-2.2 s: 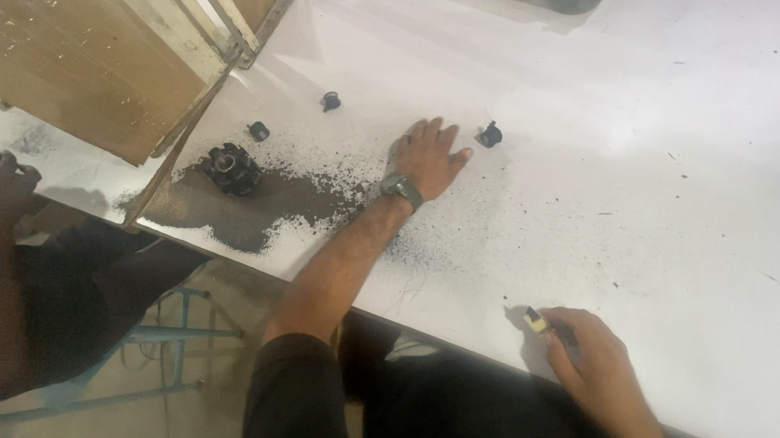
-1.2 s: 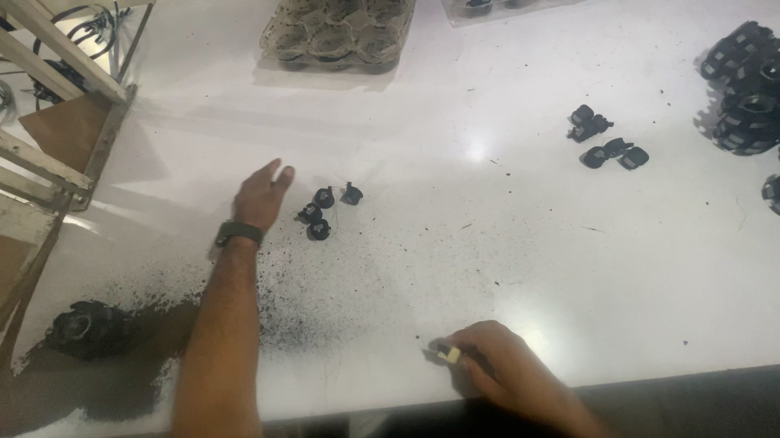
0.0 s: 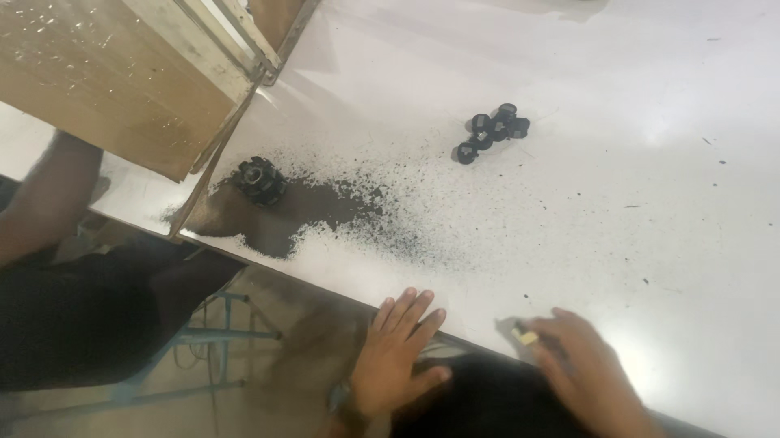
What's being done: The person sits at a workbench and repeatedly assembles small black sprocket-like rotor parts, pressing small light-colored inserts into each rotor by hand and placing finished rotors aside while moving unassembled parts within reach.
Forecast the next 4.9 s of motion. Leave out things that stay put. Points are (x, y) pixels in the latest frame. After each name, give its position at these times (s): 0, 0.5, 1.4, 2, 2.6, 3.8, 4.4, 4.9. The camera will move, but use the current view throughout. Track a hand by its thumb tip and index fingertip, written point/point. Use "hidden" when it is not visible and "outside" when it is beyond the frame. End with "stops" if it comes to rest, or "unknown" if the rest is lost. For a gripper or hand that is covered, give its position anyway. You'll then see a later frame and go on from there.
small yellow-handled blade: (524, 333) (574, 349) (617, 351) (724, 369) (745, 364) (651, 344) (661, 352) (664, 352)
black toothed rotor with metal hub: (257, 179) (250, 182) (494, 265) (494, 265) (528, 296) (552, 340) (560, 343) (560, 345)
left hand: (449, 372)/(439, 312) (178, 143)/(202, 142) (402, 317)/(391, 294) (476, 321)/(455, 283) (560, 346)/(550, 263) (579, 365)/(553, 329) (578, 344)/(559, 341) (561, 356)/(544, 335)
right hand: (537, 349)/(533, 327) (581, 357)/(580, 344) (624, 368)/(633, 344) (733, 388)/(741, 368) (762, 382)/(760, 359) (653, 358)/(655, 350) (662, 366)/(674, 361) (672, 371)/(684, 361)

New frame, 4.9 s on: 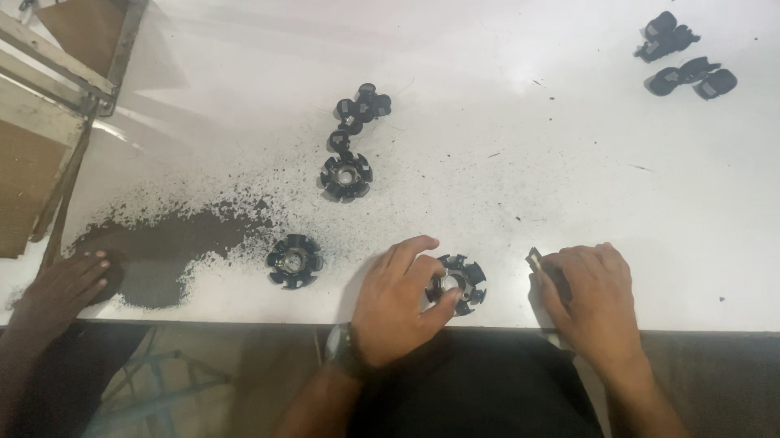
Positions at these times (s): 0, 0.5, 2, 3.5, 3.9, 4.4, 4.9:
small yellow-handled blade: (535, 262) (544, 262) (479, 307) stops
left hand: (449, 294)/(432, 280) (426, 269)/(415, 266) (452, 299)/(450, 289) (459, 301)/(453, 291) (454, 294)/(449, 287) (447, 299)/(445, 290) (426, 288)/(422, 285)
right hand: (544, 275)/(551, 263) (544, 273)/(553, 257) (475, 310)/(478, 295) (474, 305)/(472, 289) (480, 303)/(483, 288) (472, 309)/(469, 295) (477, 303)/(476, 289)

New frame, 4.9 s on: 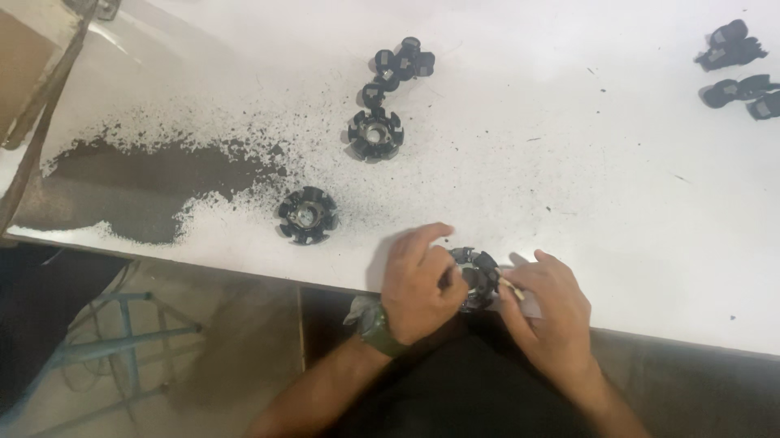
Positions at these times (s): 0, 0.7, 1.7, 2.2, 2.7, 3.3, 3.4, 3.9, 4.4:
small yellow-handled blade: (512, 288) (510, 271) (510, 293) (499, 295) (496, 294) (492, 293) (513, 284) (593, 253) (591, 259)
black toothed rotor with metal hub: (470, 277) (473, 276) (477, 287) (472, 287) (469, 283) (472, 286) (484, 277) (593, 235) (594, 238)
black toothed rotor with metal hub: (307, 215) (307, 215) (307, 215) (307, 215) (307, 215) (307, 215) (307, 215) (310, 214) (467, 279)
left hand: (453, 262)/(450, 258) (456, 263)/(458, 252) (466, 269)/(468, 259) (455, 283)/(458, 272) (457, 289)/(457, 282) (452, 287)/(453, 282) (433, 279)/(436, 277) (341, 226)/(276, 186) (471, 314)/(471, 247)
right hand: (503, 285)/(507, 271) (499, 270)/(510, 254) (498, 291)/(507, 278) (487, 294)/(493, 279) (484, 293)/(486, 284) (487, 293)/(489, 282) (500, 283)/(505, 269) (586, 250)/(598, 241) (583, 259)/(591, 249)

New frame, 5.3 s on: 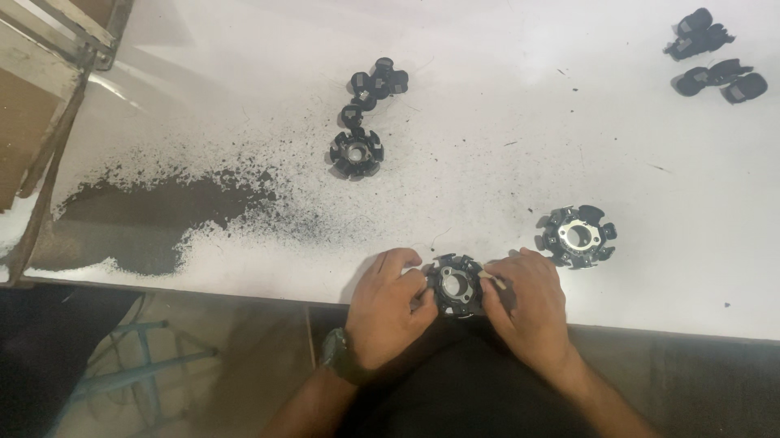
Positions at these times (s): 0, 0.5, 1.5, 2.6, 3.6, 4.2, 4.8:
small yellow-handled blade: (492, 279) (498, 286) (490, 309) (488, 315) (498, 289) stops
black toothed rotor with metal hub: (455, 286) (457, 289) (460, 292) (464, 292) (465, 294) (459, 297) (460, 301)
left hand: (428, 294)/(418, 296) (458, 295)/(464, 281) (457, 298)/(454, 287) (457, 295)/(452, 290) (458, 286)/(452, 277) (444, 288)/(446, 279) (451, 299)/(452, 288)
right hand: (485, 280)/(492, 268) (489, 286)/(496, 273) (480, 306)/(485, 293) (480, 307)/(481, 300) (486, 288)/(494, 275) stops

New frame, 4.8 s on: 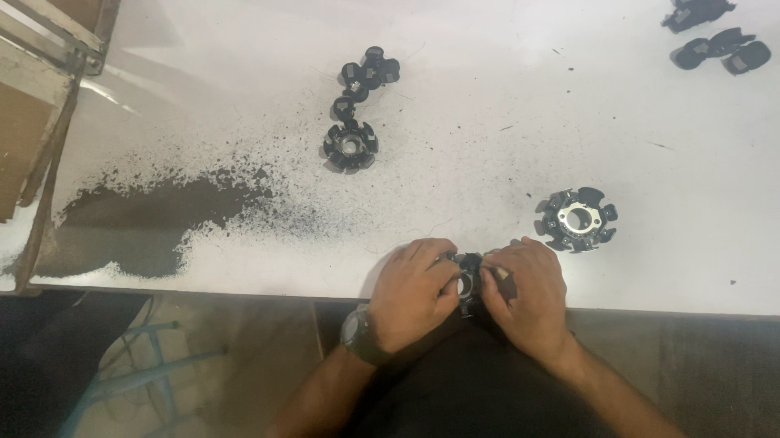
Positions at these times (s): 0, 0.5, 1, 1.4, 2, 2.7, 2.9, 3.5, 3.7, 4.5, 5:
small yellow-handled blade: (498, 271) hidden hidden hidden hidden (556, 246) (560, 238) (576, 225) (586, 217) (501, 257) (502, 278)
black toothed rotor with metal hub: (462, 285) (464, 287) (463, 288) (468, 285) (467, 286) (534, 244) (538, 239) (552, 226) (563, 221) (573, 223) (573, 223)
black toothed rotor with metal hub: (350, 145) (350, 145) (350, 145) (350, 145) (350, 145) (350, 145) (348, 144) (416, 216) (458, 261) (462, 265) (470, 268)
left hand: (452, 282)/(453, 271) (453, 272)/(453, 260) (441, 282)/(443, 273) (446, 283)/(445, 275) (445, 281)/(444, 279) (335, 224)/(317, 201) (364, 174)/(307, 112) (436, 253)/(404, 171) (481, 299)/(443, 227) (441, 260)/(430, 252) (470, 267)/(464, 257)
right hand: (485, 270)/(492, 258) (481, 290)/(483, 279) (480, 291)/(482, 282) (478, 289)/(479, 279) (475, 289)/(476, 281) (546, 245)/(553, 236) (550, 238)/(559, 230) (566, 226)/(578, 215) (580, 225)/(593, 215) (494, 261)/(498, 245) (494, 281)/(497, 266)

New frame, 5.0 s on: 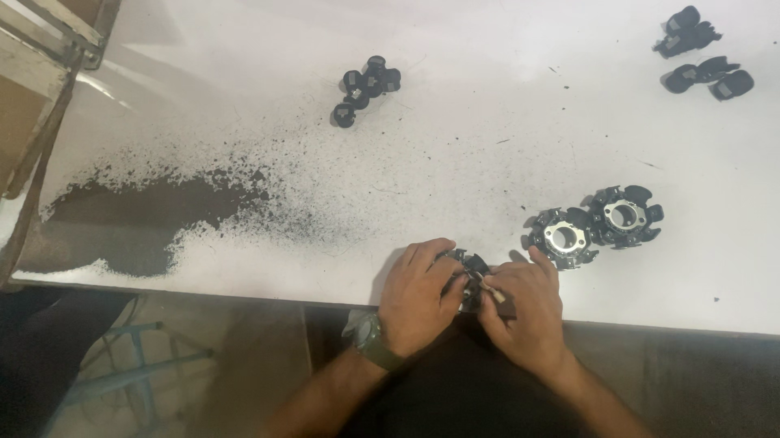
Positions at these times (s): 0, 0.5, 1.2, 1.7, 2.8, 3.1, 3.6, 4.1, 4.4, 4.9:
left hand: (462, 279)/(457, 269) (460, 288)/(457, 277) (458, 284)/(456, 276) (453, 286)/(451, 279) (452, 289)/(444, 271) (443, 277)/(447, 268) (450, 277)/(450, 269) (443, 286)/(445, 274) (446, 283)/(445, 274) (442, 291)/(444, 282)
right hand: (486, 294)/(489, 279) (482, 293)/(485, 278) (482, 295)/(484, 281) (476, 298)/(475, 285) (486, 283)/(495, 271) (485, 283)/(492, 271) (485, 293)/(489, 284) (478, 295)/(482, 285) stops

